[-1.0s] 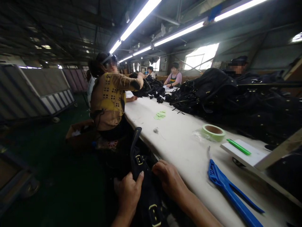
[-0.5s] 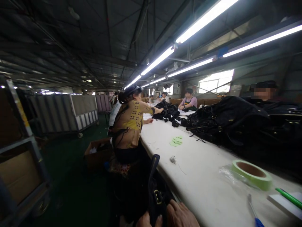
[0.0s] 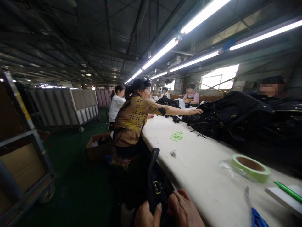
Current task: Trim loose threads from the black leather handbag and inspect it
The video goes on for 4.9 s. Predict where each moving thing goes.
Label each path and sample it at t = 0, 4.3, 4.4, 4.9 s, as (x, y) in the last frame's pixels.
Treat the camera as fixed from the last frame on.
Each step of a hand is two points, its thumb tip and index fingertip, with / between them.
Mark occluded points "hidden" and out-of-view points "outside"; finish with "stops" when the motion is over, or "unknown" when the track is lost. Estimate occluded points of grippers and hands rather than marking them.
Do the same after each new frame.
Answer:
black leather handbag: (146, 201) (161, 210) (160, 226) outside
green lighter: (289, 192) (179, 202) (185, 197) (175, 208)
right hand: (174, 205)/(170, 211) (176, 206)/(176, 207) (178, 195)/(178, 202) (171, 205)/(170, 207)

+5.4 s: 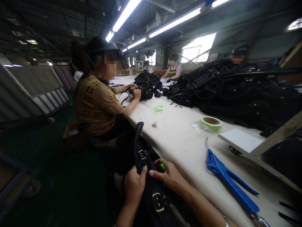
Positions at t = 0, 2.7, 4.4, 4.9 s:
black leather handbag: (144, 188) (127, 203) stops
green lighter: (162, 166) (147, 173) hidden (146, 175)
left hand: (144, 166)/(144, 166) (137, 176)/(137, 178) stops
right hand: (150, 170)/(154, 167) (139, 170)/(143, 175) unknown

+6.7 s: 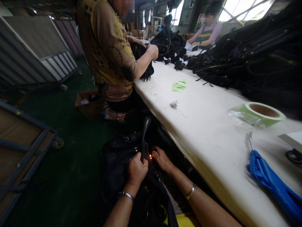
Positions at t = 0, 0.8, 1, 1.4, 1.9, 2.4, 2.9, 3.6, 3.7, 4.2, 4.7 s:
right hand: (153, 151)/(151, 149) (152, 147)/(152, 152) (153, 148)/(152, 151) (154, 156)/(148, 153) (157, 160)/(149, 158) (155, 160)/(152, 162) (157, 161)/(151, 160) (157, 161)/(149, 159) (156, 161)/(150, 161) (154, 152)/(153, 153) (153, 153)/(151, 153)

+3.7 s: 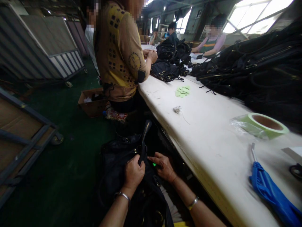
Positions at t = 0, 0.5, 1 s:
right hand: (155, 165)/(149, 164) (154, 156)/(153, 157) (153, 156)/(151, 157)

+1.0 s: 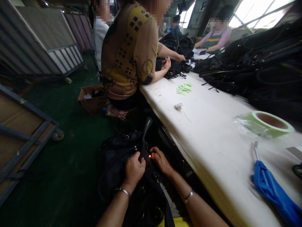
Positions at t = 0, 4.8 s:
black leather handbag: (130, 181) (121, 183)
green lighter: (154, 156) outside
left hand: (141, 158)/(142, 160) (97, 164)/(102, 153)
right hand: (153, 153)/(151, 154) (194, 197)/(184, 188)

